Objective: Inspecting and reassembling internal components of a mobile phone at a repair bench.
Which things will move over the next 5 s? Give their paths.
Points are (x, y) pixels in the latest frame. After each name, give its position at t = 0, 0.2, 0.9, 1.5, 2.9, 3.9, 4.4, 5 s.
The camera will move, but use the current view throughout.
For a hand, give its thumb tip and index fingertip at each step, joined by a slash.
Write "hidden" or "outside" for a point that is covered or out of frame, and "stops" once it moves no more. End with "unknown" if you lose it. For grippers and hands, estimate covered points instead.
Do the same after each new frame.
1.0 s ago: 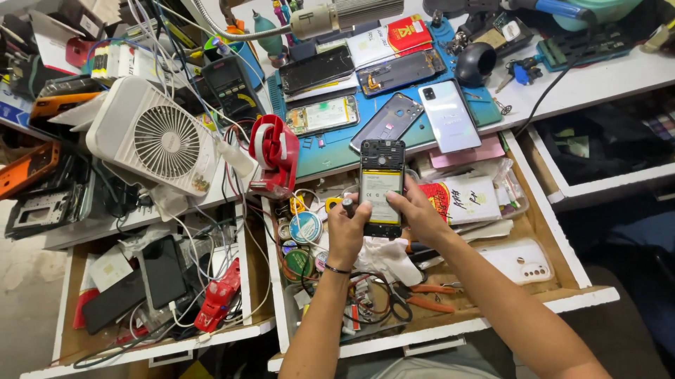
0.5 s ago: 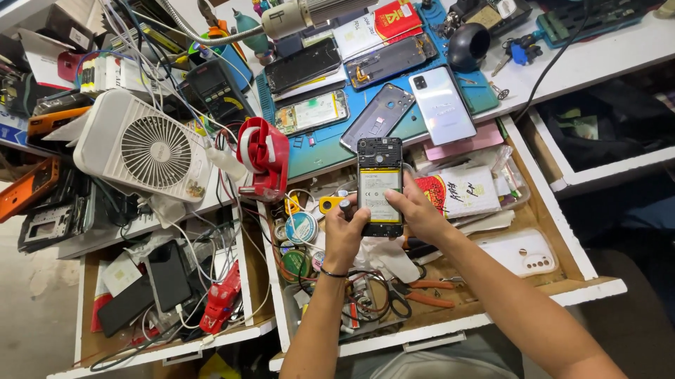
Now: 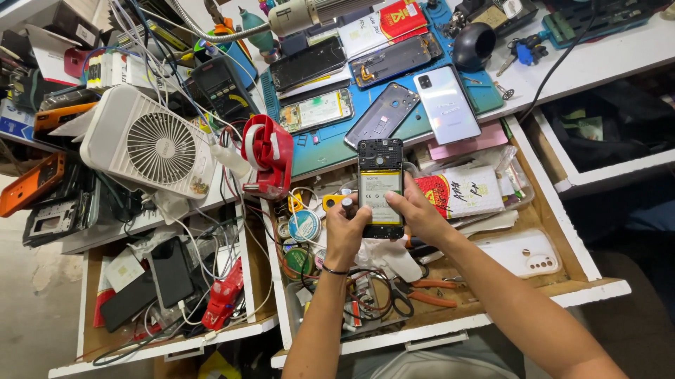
opened black phone with exposed battery: (381, 188) (382, 187) (380, 188) (392, 204) (378, 210) (381, 208) stops
small black precision screwdriver: (348, 207) (352, 207) (350, 208) (365, 214) (295, 191) stops
left hand: (376, 207)/(376, 192) (378, 210)/(377, 192) (372, 208)/(378, 196) (393, 214)/(386, 222) (284, 189)/(268, 195) (300, 190)/(272, 192) stops

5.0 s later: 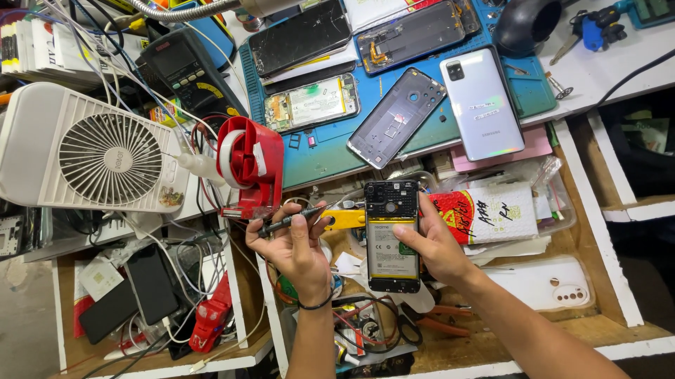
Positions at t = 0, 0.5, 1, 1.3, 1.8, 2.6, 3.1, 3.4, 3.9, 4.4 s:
opened black phone with exposed battery: (392, 236) (395, 231) (395, 234) (393, 237) (382, 250) (391, 240) (396, 244) (396, 245) (396, 245) (392, 238)
small black precision screwdriver: (291, 220) (296, 221) (296, 222) (295, 223) (352, 237) (382, 194) (375, 221) (376, 221) (374, 223) hidden
left hand: (295, 217)/(261, 220) (298, 220)/(263, 222) (299, 219)/(263, 222) (300, 220)/(266, 223) (359, 239)/(332, 256) (394, 191)/(389, 179) (390, 204)/(377, 201) (386, 207)/(367, 205) (387, 207)/(371, 203) (402, 181)/(396, 175)
right hand: (394, 227)/(394, 190) (399, 225)/(402, 186) (400, 223)/(401, 185) (396, 227)/(397, 189) (383, 244)/(378, 202) (397, 226)/(393, 190) (389, 231)/(388, 185) (389, 236)/(387, 190) (390, 236)/(387, 189) (386, 227)/(385, 185)

